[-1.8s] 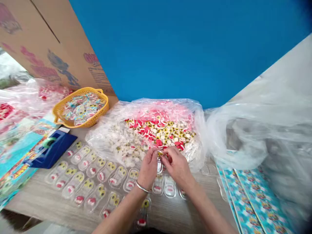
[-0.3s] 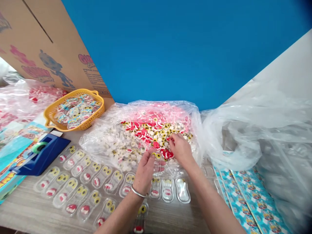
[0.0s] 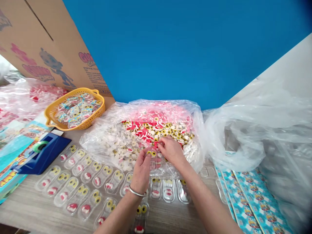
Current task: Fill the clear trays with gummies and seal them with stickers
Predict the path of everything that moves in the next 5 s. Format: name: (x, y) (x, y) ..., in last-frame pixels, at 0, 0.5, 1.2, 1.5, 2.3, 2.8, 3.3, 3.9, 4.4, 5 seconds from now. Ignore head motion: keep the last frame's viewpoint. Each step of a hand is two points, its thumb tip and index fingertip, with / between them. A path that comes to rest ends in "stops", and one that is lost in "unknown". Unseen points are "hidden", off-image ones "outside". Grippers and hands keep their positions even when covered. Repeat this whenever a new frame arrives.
clear plastic tray: (153, 161) (156, 160) (176, 175) (184, 177) (187, 180) (213, 229) outside (201, 227) (197, 187) (197, 190)
yellow eyes gummy: (152, 153) (154, 154) (177, 165) (185, 169) (189, 173) (215, 217) (205, 229) (204, 220) (198, 180) (198, 182)
red teeth gummy: hidden (166, 146) (175, 179) (184, 184) (187, 188) outside outside outside (198, 216) (199, 196)
clear plastic lid: hidden hidden hidden hidden (236, 157) (215, 225) outside (202, 226) (197, 186) (197, 189)
left hand: (152, 153)/(152, 149) (154, 153)/(154, 148) (178, 167)/(178, 162) (191, 172)/(187, 165) (195, 174)/(192, 168) outside/(226, 218) outside/(217, 232) outside/(202, 216) (197, 211)/(205, 203) (210, 214)/(217, 208)
right hand: (159, 145)/(159, 145) (167, 146)/(164, 146) (178, 197)/(174, 187) (212, 191)/(207, 182) (260, 157)/(255, 157) (230, 227)/(222, 220) outside/(213, 233) outside/(211, 231) (204, 188)/(204, 184) (216, 176)/(211, 174)

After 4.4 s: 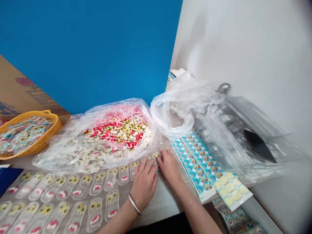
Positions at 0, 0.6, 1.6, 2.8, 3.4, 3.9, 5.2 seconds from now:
red teeth gummy: (158, 179) (159, 166) stops
clear plastic tray: hidden (163, 144) (124, 165) (119, 156) (122, 160) (124, 160) (126, 165)
yellow eyes gummy: hidden hidden hidden (133, 132) (129, 142) (124, 152) (126, 156)
left hand: (154, 175)/(159, 167) (157, 170)/(162, 164) (127, 157)/(127, 155) (114, 148)/(121, 147) (121, 149)/(125, 152) (125, 152)/(128, 152) (125, 157)/(130, 153)
right hand: (160, 158)/(159, 156) (168, 147)/(166, 147) (169, 125)/(168, 124) (133, 134)/(131, 133) (128, 156)/(124, 154) (130, 158)/(126, 156) (130, 157)/(129, 157)

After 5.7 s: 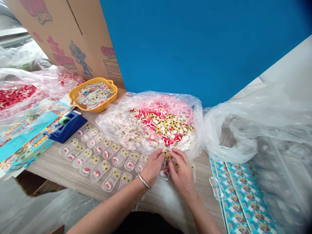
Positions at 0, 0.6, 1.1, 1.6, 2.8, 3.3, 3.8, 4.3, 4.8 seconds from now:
clear plastic tray: (166, 161) (167, 161) (166, 159) (168, 160) (177, 178) (179, 186) (181, 196) (184, 209) (178, 213)
yellow eyes gummy: (167, 155) (166, 153) (166, 152) (167, 153) (177, 170) (179, 177) (182, 186) (186, 197) (179, 201)
red teeth gummy: hidden hidden hidden (174, 157) (180, 185) (182, 195) (184, 207) (186, 225) (176, 231)
clear plastic lid: hidden hidden hidden hidden hidden (222, 133) (228, 132) (190, 207) (180, 212)
left hand: (168, 153)/(170, 152) (170, 153)/(167, 151) (169, 151)/(167, 150) (167, 151)/(169, 151) (186, 174)/(179, 167) unknown
right hand: (172, 160)/(168, 154) (195, 167)/(191, 161) (179, 136)/(176, 136) (178, 158)/(175, 158) (226, 137)/(230, 135) (228, 141)/(231, 139) (234, 139)/(235, 138) (201, 214)/(198, 212) (192, 215)/(192, 201)

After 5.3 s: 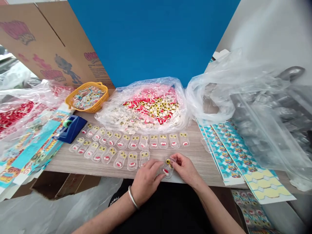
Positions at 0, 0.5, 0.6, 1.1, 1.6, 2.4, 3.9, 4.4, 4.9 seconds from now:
clear plastic tray: (168, 168) (157, 159) (155, 156) stops
yellow eyes gummy: (170, 162) (157, 155) stops
red teeth gummy: (166, 172) hidden hidden hidden hidden (154, 162) stops
clear plastic lid: (168, 168) (157, 159) (155, 156) stops
clear plastic tray: hidden hidden hidden (206, 144) (182, 148) (153, 127) (149, 120) (150, 119) (153, 120)
yellow eyes gummy: hidden hidden hidden hidden hidden hidden (160, 112) (158, 112) (154, 115)
left hand: (163, 174)/(165, 163) (155, 170)/(161, 168) (155, 168)/(159, 165) (167, 167)/(169, 162) (184, 148)/(181, 141) (151, 126)/(153, 121) (150, 116)/(150, 115) (151, 114)/(151, 113) (155, 115)/(156, 115)
right hand: (169, 161)/(169, 161) (164, 156)/(163, 157) (176, 156)/(175, 157) (208, 148)/(205, 149) (183, 161)/(180, 161) (153, 125)/(153, 128) (161, 113)/(160, 114) (159, 114)/(157, 115) (157, 117)/(155, 116)

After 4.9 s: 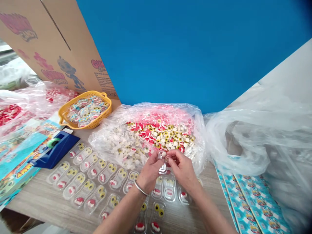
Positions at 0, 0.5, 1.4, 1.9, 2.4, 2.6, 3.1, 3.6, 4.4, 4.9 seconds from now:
clear plastic tray: (162, 163) (163, 163) (165, 164) (163, 168) (159, 164) (158, 161) (156, 159) (177, 171) (194, 179) (204, 182)
yellow eyes gummy: (164, 154) (164, 155) (164, 156) (164, 158) (160, 157) (159, 154) (156, 151) (178, 163) (195, 170) (204, 173)
red teeth gummy: hidden hidden hidden hidden hidden (172, 141) (162, 154) (174, 175) (193, 186) (204, 190)
clear plastic lid: hidden hidden hidden hidden hidden hidden hidden hidden (231, 128) (247, 152)
left hand: (167, 158)/(167, 155) (165, 157)/(167, 154) (167, 158)/(168, 156) (163, 155)/(165, 155) (162, 155)/(163, 154) (158, 152)/(159, 151) (155, 152)/(156, 148) (178, 165)/(176, 158) (198, 173)/(190, 164) (205, 173)/(202, 168)
right hand: (168, 158)/(166, 155) (167, 159)/(164, 160) (168, 158)/(165, 157) (168, 159)/(165, 157) (167, 159)/(164, 156) (170, 147)/(167, 147) (164, 154)/(162, 154) (178, 187)/(174, 182) (233, 130)/(233, 124) (253, 156)/(250, 149)

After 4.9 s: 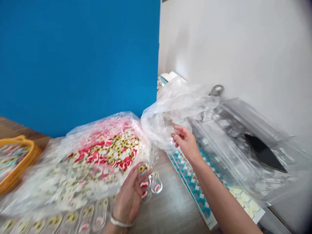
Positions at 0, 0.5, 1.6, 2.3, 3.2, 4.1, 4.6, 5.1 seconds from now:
clear plastic tray: (144, 177) (160, 196) (162, 198) (161, 196) (163, 170) stops
yellow eyes gummy: (143, 168) (160, 186) (162, 189) (161, 189) (163, 165) stops
red teeth gummy: (144, 184) (160, 208) (163, 212) (161, 208) hidden hidden hidden hidden
clear plastic lid: (170, 133) (161, 193) (169, 190) (161, 194) (163, 170) stops
clear plastic tray: hidden hidden hidden hidden hidden (145, 183) (102, 182) (110, 178)
left hand: (141, 169)/(143, 164) (160, 194)/(158, 183) (158, 192)/(160, 185) (162, 192)/(160, 183) (146, 183)/(145, 177) (143, 180)/(148, 173) (99, 177)/(103, 175) (102, 175)/(107, 172)
right hand: (172, 135)/(172, 130) (165, 194)/(163, 184) (173, 189)/(173, 181) (165, 189)/(165, 186) (167, 170)/(166, 169) (149, 202)/(144, 201) (123, 159)/(122, 160) (121, 158)/(121, 159)

